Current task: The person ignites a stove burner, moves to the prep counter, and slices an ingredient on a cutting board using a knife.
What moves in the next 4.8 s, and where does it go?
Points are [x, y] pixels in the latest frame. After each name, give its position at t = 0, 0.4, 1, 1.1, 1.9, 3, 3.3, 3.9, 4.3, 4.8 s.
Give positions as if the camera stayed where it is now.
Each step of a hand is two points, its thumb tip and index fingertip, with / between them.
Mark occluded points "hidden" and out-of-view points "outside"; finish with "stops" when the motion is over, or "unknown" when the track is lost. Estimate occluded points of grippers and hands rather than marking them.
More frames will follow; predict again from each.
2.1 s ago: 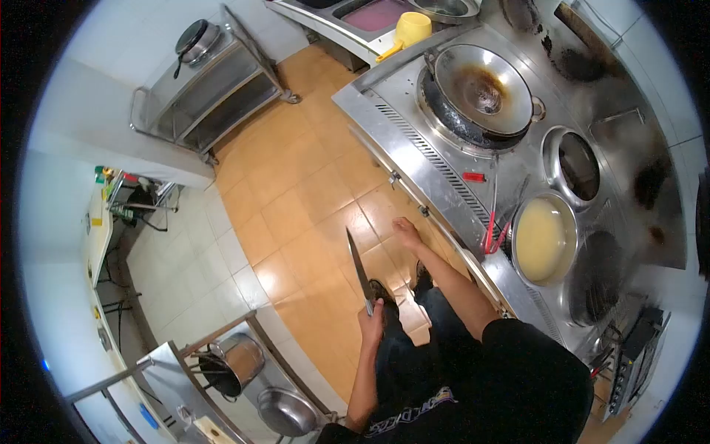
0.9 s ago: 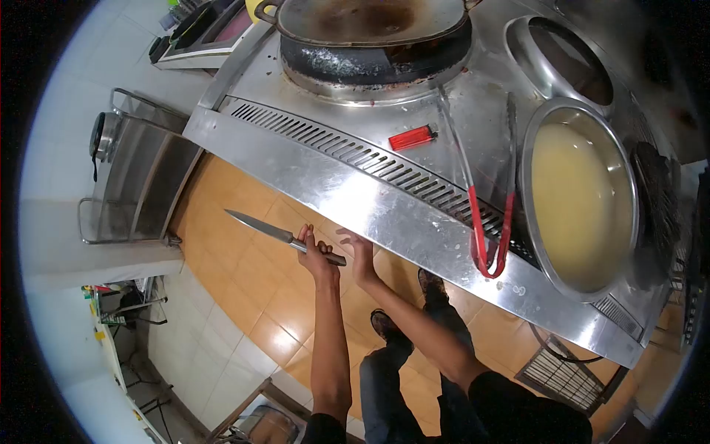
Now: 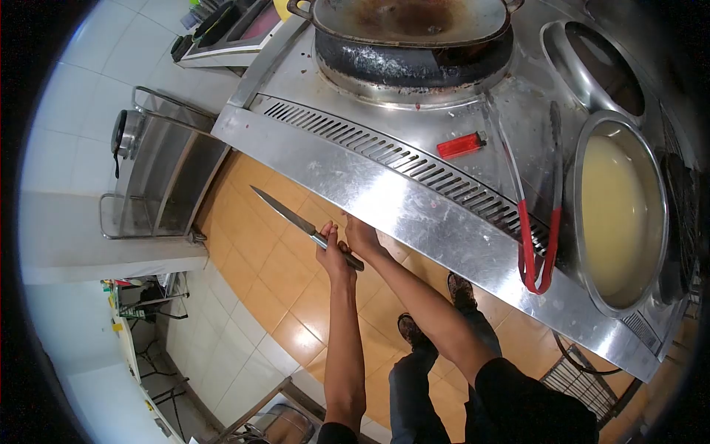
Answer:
large steel kitchen knife: [305, 226] [307, 225] [309, 222] [309, 222] [311, 221] [311, 219] [311, 220] [318, 222] [319, 223] [337, 220]
left hand: [335, 228]/[331, 223] [335, 228]/[334, 222] [336, 226]/[335, 221] [336, 226]/[336, 221] [338, 224]/[336, 225] [337, 225]/[336, 223] [336, 226]/[337, 221] [345, 227]/[346, 223] [346, 227]/[345, 224] [355, 214]/[354, 212]
right hand: [348, 221]/[346, 221] [351, 220]/[346, 216] [353, 223]/[354, 218] [352, 225]/[354, 219] [350, 224]/[353, 215] [388, 230]/[394, 220] [404, 231]/[396, 224] [401, 234]/[386, 239] stops

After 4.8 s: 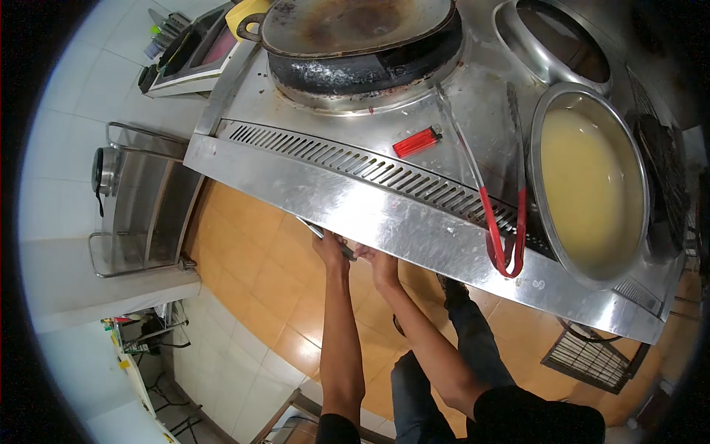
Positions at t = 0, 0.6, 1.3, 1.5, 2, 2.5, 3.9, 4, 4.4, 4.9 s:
large steel kitchen knife: [314, 230] [317, 231] [321, 234] [321, 234] [319, 232] [316, 228] [299, 215] [299, 216] [291, 231] [309, 314]
left hand: [330, 222]/[329, 219] [331, 223]/[330, 218] [332, 223]/[331, 219] [333, 223]/[331, 219] [334, 224]/[331, 220] [330, 219]/[330, 219] [326, 215]/[322, 218] [325, 215]/[322, 219] [323, 225]/[317, 226] [332, 307]/[329, 305]

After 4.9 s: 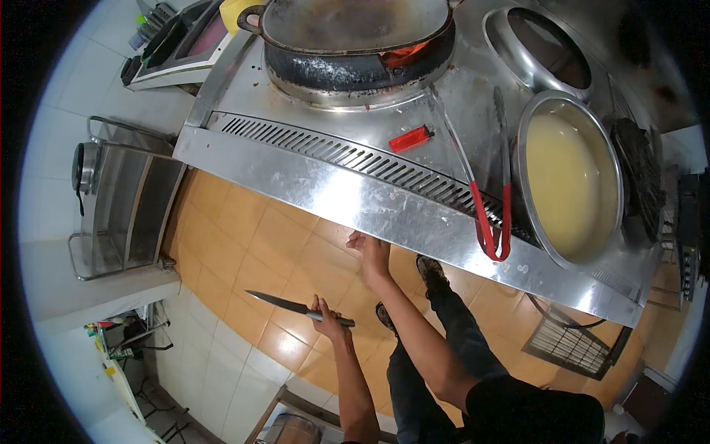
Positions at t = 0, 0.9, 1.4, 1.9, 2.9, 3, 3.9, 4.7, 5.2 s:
large steel kitchen knife: [298, 307] [310, 276] [311, 266] [311, 266] [310, 255] [310, 255] [309, 244] stops
left hand: [320, 300]/[317, 297] [337, 272]/[337, 270] [344, 263]/[339, 261] [343, 264]/[339, 262] [346, 253]/[341, 252] [345, 253]/[341, 251] [352, 246]/[345, 245] stops

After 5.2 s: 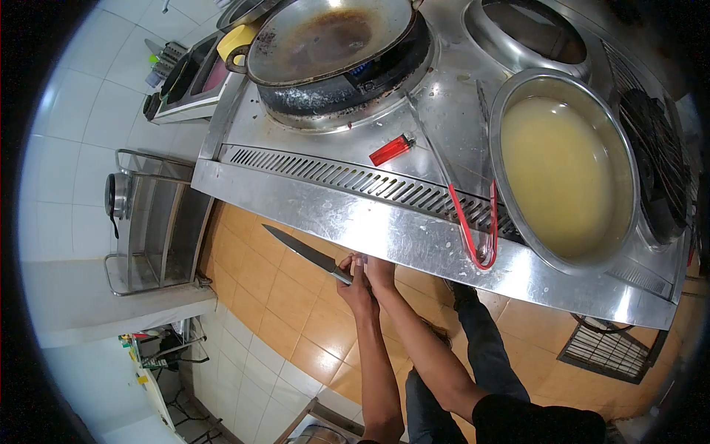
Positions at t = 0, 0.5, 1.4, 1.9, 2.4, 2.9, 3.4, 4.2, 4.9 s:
large steel kitchen knife: [317, 258] [317, 258] [317, 258] [317, 258] [315, 286] [310, 378] [288, 387] outside outside
left hand: [359, 260]/[353, 259] [356, 260]/[352, 258] [359, 260]/[354, 258] [359, 259]/[353, 257] [342, 300]/[350, 297] [344, 398]/[349, 380] [331, 395]/[330, 376] outside outside
right hand: [365, 244]/[362, 249] [364, 245]/[362, 248] [366, 246]/[363, 247] [365, 248]/[364, 247] [368, 294]/[369, 293] [364, 405]/[363, 390] [348, 408]/[345, 393] outside outside

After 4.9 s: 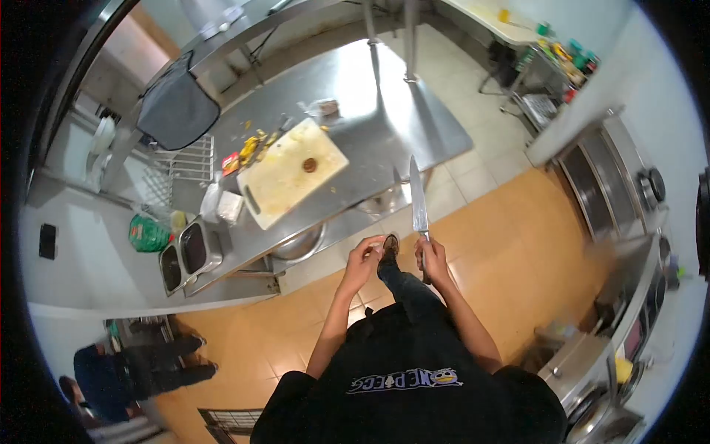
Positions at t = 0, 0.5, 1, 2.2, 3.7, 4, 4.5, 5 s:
large steel kitchen knife: [419, 213] [345, 119] [356, 135] [341, 135] [372, 137] [353, 133] [353, 128] [346, 125]
left hand: [380, 249]/[383, 238] [300, 173]/[297, 168] [311, 168]/[300, 153] [266, 170]/[264, 161] [285, 190]/[287, 180] [269, 169]/[266, 158] [274, 167]/[272, 159] [282, 174]/[281, 163]
right hand: [422, 238]/[417, 248] [340, 149]/[343, 156] [349, 159]/[349, 167] [340, 159]/[341, 166] [353, 153]/[351, 168] [341, 156]/[347, 168] [341, 156]/[346, 168] [335, 152]/[340, 163]

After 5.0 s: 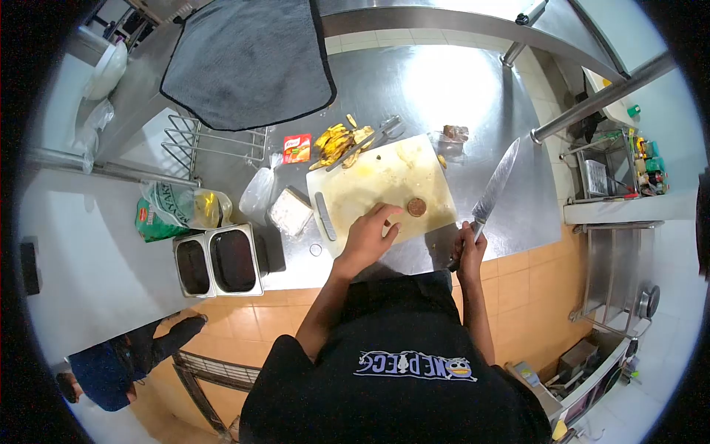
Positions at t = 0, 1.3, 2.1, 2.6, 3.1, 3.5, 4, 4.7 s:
large steel kitchen knife: [489, 198] [490, 201] [491, 202] [490, 201] [485, 198] [482, 199] [470, 190] [464, 183]
right hand: [465, 222]/[466, 238] [465, 225]/[465, 239] [467, 225]/[464, 241] [466, 225]/[464, 241] [463, 223]/[463, 238] [463, 223]/[461, 238] [454, 221]/[456, 235] [453, 211]/[455, 229]

